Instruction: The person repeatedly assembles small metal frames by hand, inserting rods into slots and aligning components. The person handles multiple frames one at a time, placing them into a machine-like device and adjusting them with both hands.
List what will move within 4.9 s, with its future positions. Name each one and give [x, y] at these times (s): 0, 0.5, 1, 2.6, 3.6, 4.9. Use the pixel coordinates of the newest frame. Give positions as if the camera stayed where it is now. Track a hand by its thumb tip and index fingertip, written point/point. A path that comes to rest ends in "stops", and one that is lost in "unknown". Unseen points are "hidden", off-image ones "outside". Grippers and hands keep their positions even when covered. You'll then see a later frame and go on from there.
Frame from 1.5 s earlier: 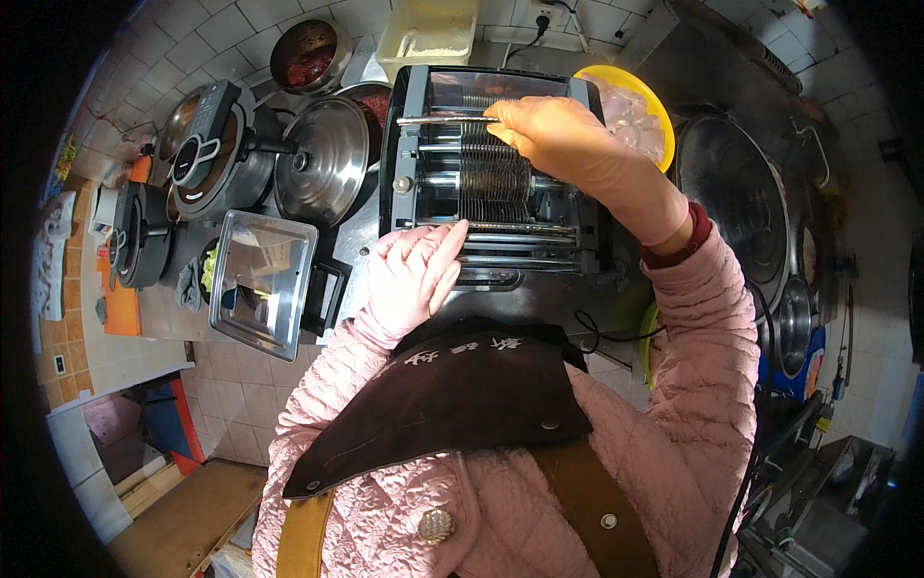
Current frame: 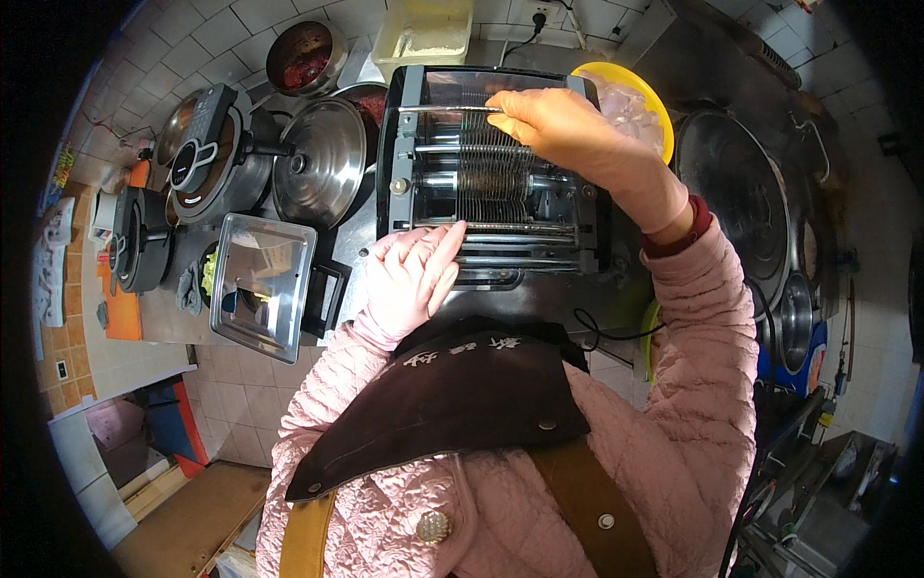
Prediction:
metal comb rack with rod: [492, 137] [491, 143] [491, 144] [488, 155] [494, 154] [488, 166]
right hand: [492, 122]/[489, 110] [493, 130]/[491, 114] [493, 131]/[492, 116] [481, 142]/[479, 125] [490, 147]/[492, 131] [484, 153]/[479, 118]

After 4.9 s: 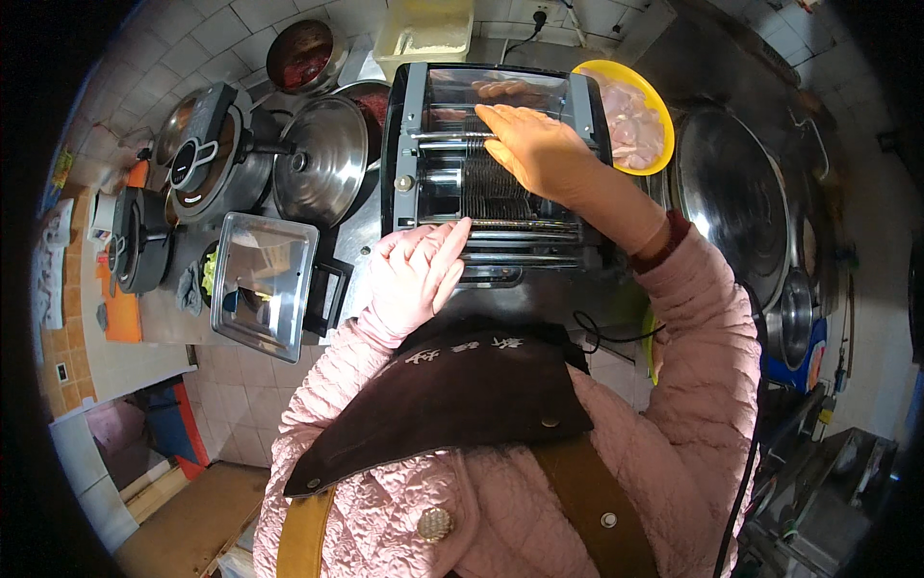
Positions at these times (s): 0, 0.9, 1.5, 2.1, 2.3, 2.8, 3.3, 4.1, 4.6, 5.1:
metal comb rack with rod: [491, 163] [493, 172] [491, 163] [491, 162] [491, 165] [491, 164] [497, 151] [494, 156] [484, 163] [475, 205]
right hand: [487, 150]/[481, 115] [501, 165]/[494, 151] [497, 151]/[490, 135] [494, 149]/[488, 133] [493, 152]/[490, 138] [494, 150]/[490, 138] [496, 137]/[491, 121] [490, 145]/[478, 128] [481, 157]/[473, 108] [485, 217]/[464, 166]

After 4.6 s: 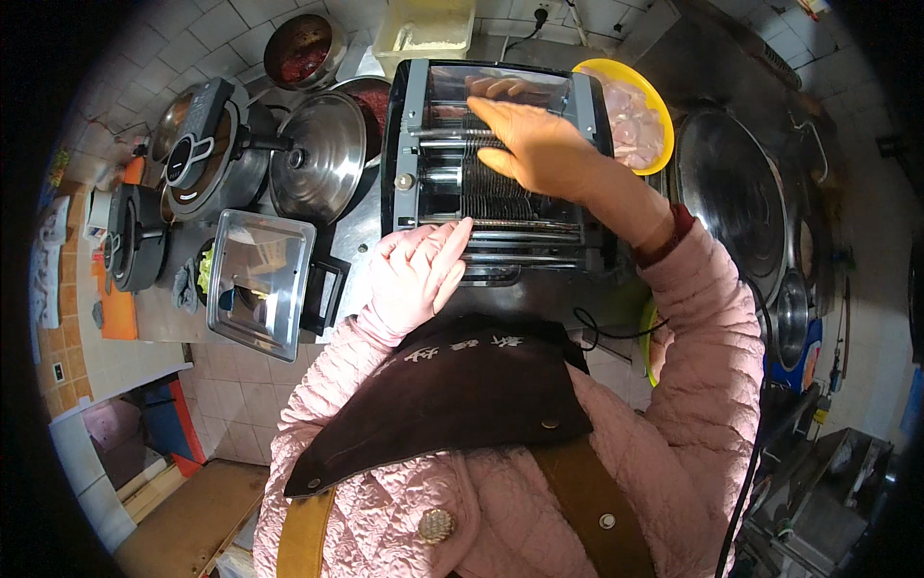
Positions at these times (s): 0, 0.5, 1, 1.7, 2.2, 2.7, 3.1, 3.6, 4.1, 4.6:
metal comb rack with rod: [485, 162] [476, 204] [480, 208] [496, 165] [497, 157] [492, 170] [486, 185] [487, 185] [494, 171] [492, 163]
right hand: [482, 155]/[475, 106] [486, 216]/[466, 164] [481, 217]/[464, 161] [478, 139]/[483, 71] [480, 131]/[484, 86] [490, 164]/[491, 140] [493, 182]/[504, 173] [488, 181]/[500, 174] [488, 162]/[489, 149] [490, 155]/[488, 144]

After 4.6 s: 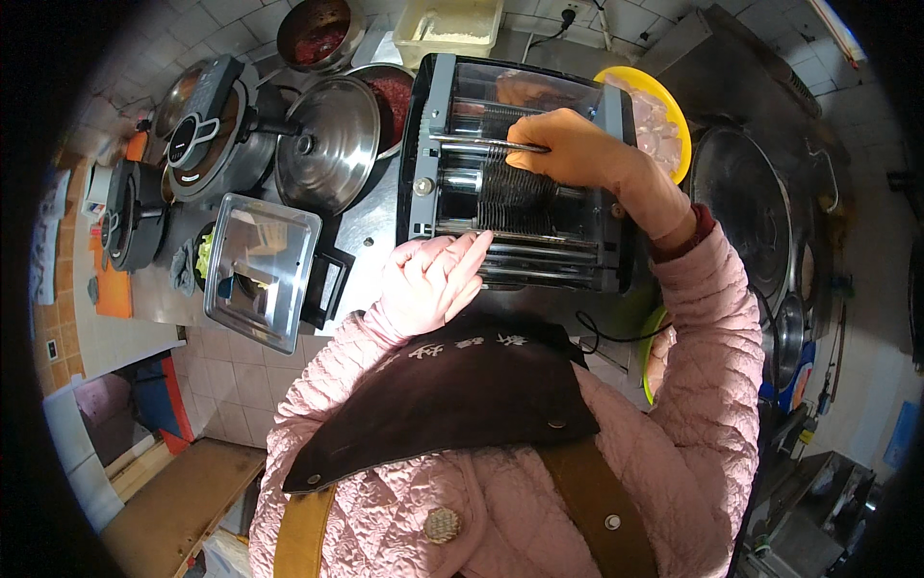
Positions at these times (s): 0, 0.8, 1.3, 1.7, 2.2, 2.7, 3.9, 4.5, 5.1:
metal comb rack with rod: [513, 171] [513, 178] [514, 176] [514, 169] [516, 168] [515, 166] [511, 169] [512, 169] [503, 225]
right hand: [512, 163]/[510, 150] [509, 175]/[512, 161] [516, 166]/[519, 152] [507, 157]/[511, 143] [510, 158]/[510, 142] [510, 154]/[503, 138] [496, 142]/[499, 95] [490, 140]/[503, 93] [502, 237]/[498, 170]

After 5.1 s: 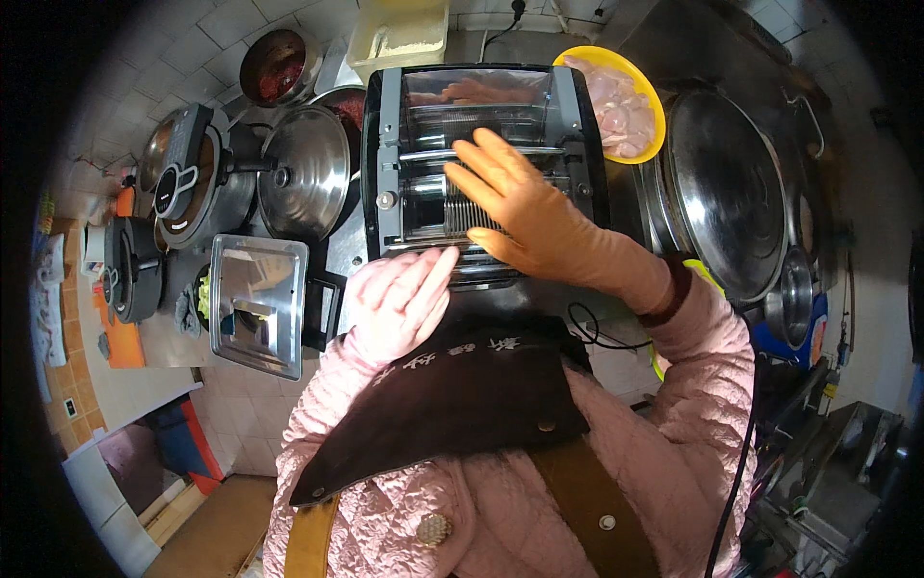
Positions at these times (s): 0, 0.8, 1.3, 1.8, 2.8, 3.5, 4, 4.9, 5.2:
metal comb rack with rod: [471, 224] [488, 192] [489, 174] [486, 165] [482, 174] [485, 164] [486, 158] stops
left hand: [444, 285]/[454, 248] [445, 191]/[424, 179] [439, 162]/[438, 144] [441, 154]/[436, 132] [439, 163]/[434, 142] [447, 152]/[437, 132] [445, 146]/[435, 125] [442, 139]/[434, 118] unknown
right hand: [472, 236]/[457, 171] [536, 184]/[547, 167] [530, 160]/[532, 140] [526, 149]/[532, 132] [519, 156]/[525, 142] [521, 145]/[531, 132] [524, 138]/[533, 125] [529, 132]/[539, 118] [531, 132]/[541, 119]

